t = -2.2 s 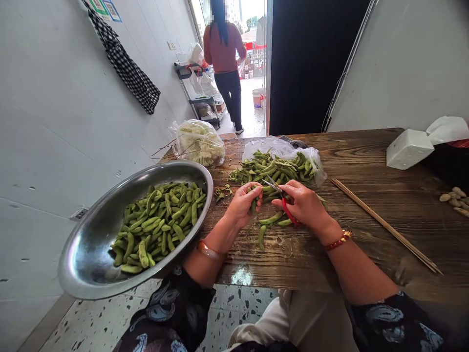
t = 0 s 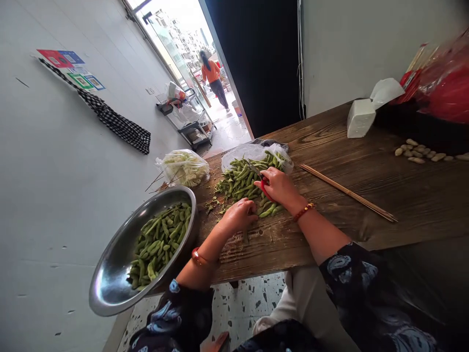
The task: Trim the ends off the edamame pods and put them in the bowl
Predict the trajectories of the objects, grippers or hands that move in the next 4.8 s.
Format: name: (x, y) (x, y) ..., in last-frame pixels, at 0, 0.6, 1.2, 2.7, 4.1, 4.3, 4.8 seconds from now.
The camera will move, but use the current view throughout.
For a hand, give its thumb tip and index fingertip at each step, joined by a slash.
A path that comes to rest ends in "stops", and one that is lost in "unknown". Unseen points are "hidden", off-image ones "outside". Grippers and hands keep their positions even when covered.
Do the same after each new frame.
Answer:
red-handled scissors: (262, 180) (266, 182) (298, 225) (312, 241) (280, 221) (270, 219) (270, 218)
green edamame pod: hidden (240, 195) (233, 200) (247, 200) (248, 206) (250, 210) (254, 211)
left hand: (256, 220)/(254, 216) (241, 196)/(245, 193) (237, 197)/(239, 195) (251, 201)/(252, 196) (253, 206)/(257, 206) (257, 210)/(260, 212) (259, 212)/(264, 212)
right hand: (255, 183)/(259, 178) (256, 186)/(260, 176) (289, 224)/(290, 211) (298, 243)/(302, 225) (270, 228)/(275, 210) (261, 225)/(263, 208) (263, 224)/(264, 205)

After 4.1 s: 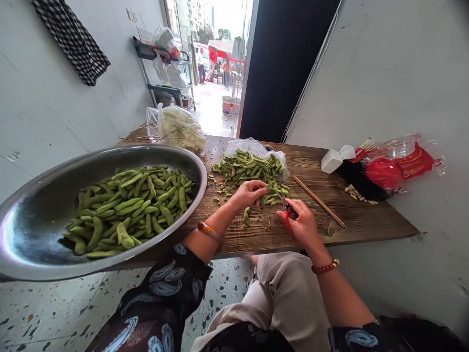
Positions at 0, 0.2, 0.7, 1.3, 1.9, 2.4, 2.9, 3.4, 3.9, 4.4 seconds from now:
red-handled scissors: (287, 208) (276, 205) (274, 205) (276, 206) (281, 205) (279, 206) (280, 206) (276, 207) stops
green edamame pod: (262, 189) (263, 192) (265, 195) (268, 197) (264, 186) (266, 188) (267, 189) (264, 190) (262, 192) (263, 195)
left hand: (271, 190)/(269, 191) (272, 194)/(271, 197) (273, 196)/(272, 198) (277, 200)/(275, 202) (270, 190)/(266, 189) (268, 186)/(263, 186) (270, 188)/(266, 186) (268, 186)/(264, 187) (266, 184)/(262, 189) (267, 186)/(263, 191)
right hand: (279, 212)/(281, 199) (268, 209)/(269, 196) (268, 208)/(271, 194) (268, 209)/(270, 195) (272, 206)/(275, 195) (270, 208)/(274, 196) (269, 209)/(275, 196) (268, 210)/(271, 198) stops

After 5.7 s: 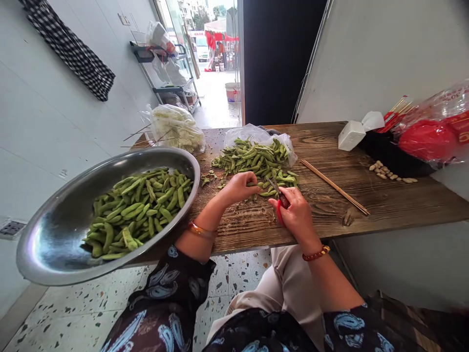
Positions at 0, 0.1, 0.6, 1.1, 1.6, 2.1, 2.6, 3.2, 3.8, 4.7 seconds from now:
green edamame pod: (254, 183) (257, 182) (263, 188) (261, 187) (253, 174) (262, 183) (260, 179) hidden hidden hidden
left hand: (262, 190)/(257, 188) (267, 189)/(264, 186) (277, 194)/(277, 193) (275, 193)/(276, 192) (264, 178)/(260, 177) (272, 183)/(269, 185) (266, 177)/(263, 180) (267, 197)/(268, 194) (269, 180)/(266, 184) (274, 193)/(274, 193)
right hand: (270, 200)/(275, 188) (269, 201)/(273, 188) (269, 204)/(272, 189) (269, 204)/(271, 189) (269, 200)/(275, 187) (271, 200)/(275, 188) (271, 200)/(275, 188) (276, 196)/(280, 186) (277, 194)/(283, 183) (269, 202)/(274, 189)

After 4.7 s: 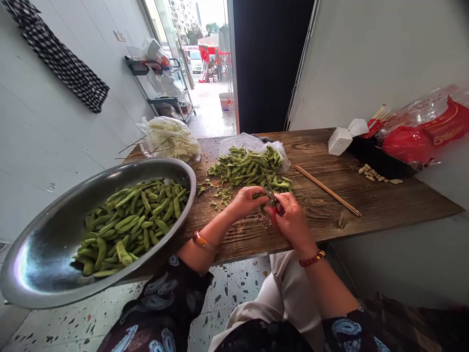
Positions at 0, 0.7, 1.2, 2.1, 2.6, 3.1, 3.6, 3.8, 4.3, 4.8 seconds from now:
red-handled scissors: (276, 206) (278, 204) (280, 202) (276, 206) (271, 204) (283, 199) (282, 199) (282, 200) (283, 204) (278, 204)
green edamame pod: (261, 197) (254, 188) (259, 185) (259, 188) (247, 185) hidden hidden hidden hidden hidden
green edamame pod: hidden hidden hidden hidden hidden hidden (245, 181) (250, 182) (257, 190) (247, 184)
left hand: (270, 199)/(270, 200) (264, 188)/(261, 190) (259, 183)/(256, 185) (259, 183)/(255, 187) (245, 179)/(242, 183) (260, 190)/(257, 191) (254, 185)/(250, 184) (262, 186)/(255, 185) (268, 194)/(266, 192) (260, 184)/(256, 187)
right hand: (266, 209)/(270, 196) (269, 206)/(272, 195) (268, 205)/(274, 193) (267, 209)/(270, 195) (265, 210)/(266, 198) (273, 200)/(278, 191) (273, 201)/(278, 192) (272, 200)/(278, 190) (272, 202)/(277, 192) (268, 207)/(271, 195)

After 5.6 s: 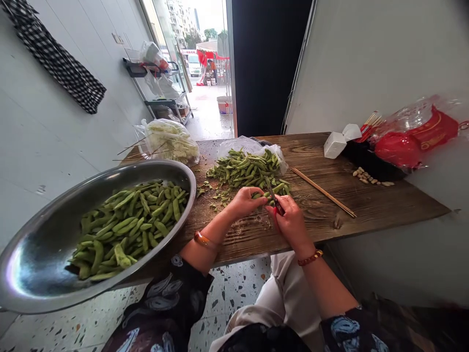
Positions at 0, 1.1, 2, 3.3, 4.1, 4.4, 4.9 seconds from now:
red-handled scissors: (276, 202) (275, 204) (292, 201) (282, 204) stops
green edamame pod: (259, 196) (257, 187) (247, 183) hidden hidden hidden hidden
green edamame pod: hidden hidden hidden (263, 191) (263, 197) (259, 190) (254, 181)
left hand: (270, 200)/(265, 200) (263, 187)/(259, 188) (253, 186)/(253, 188) (269, 198)/(265, 197) (273, 201)/(273, 202) (270, 193)/(266, 194) (262, 184)/(258, 186)
right hand: (268, 208)/(269, 196) (266, 209)/(269, 197) (283, 198)/(285, 193) (272, 202)/(277, 193) (268, 209)/(270, 197) (268, 207)/(271, 196) (268, 206)/(273, 193)

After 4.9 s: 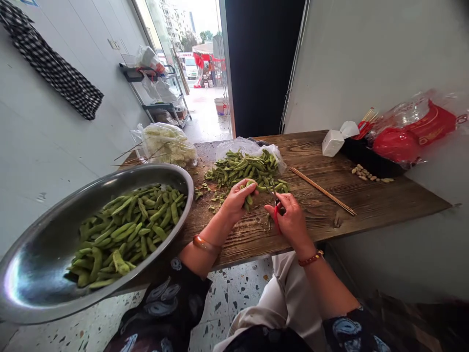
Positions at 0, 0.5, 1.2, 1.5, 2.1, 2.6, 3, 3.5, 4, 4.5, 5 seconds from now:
red-handled scissors: (278, 205) (277, 207) (290, 201) (288, 201) (282, 203) (280, 205) (276, 206) stops
green edamame pod: hidden hidden (275, 211) (274, 208) (255, 190) (262, 194) (260, 194) (260, 195) (254, 193) (247, 182) (252, 188)
left hand: (259, 185)/(256, 187) (263, 190)/(260, 189) (262, 191)/(257, 192) (273, 214)/(269, 212) (266, 194)/(258, 194) (273, 201)/(268, 201) (273, 200)/(268, 198) (272, 201)/(268, 199) (266, 197)/(262, 195) (255, 185)/(249, 184) (263, 190)/(257, 189)
right hand: (266, 207)/(271, 194) (267, 208)/(271, 196) (281, 199)/(283, 193) (280, 199)/(282, 193) (272, 203)/(278, 193) (270, 205)/(273, 196) (266, 209)/(270, 197) (266, 210)/(269, 198) (266, 210)/(266, 199) (265, 209)/(269, 197) (265, 209)/(270, 197)

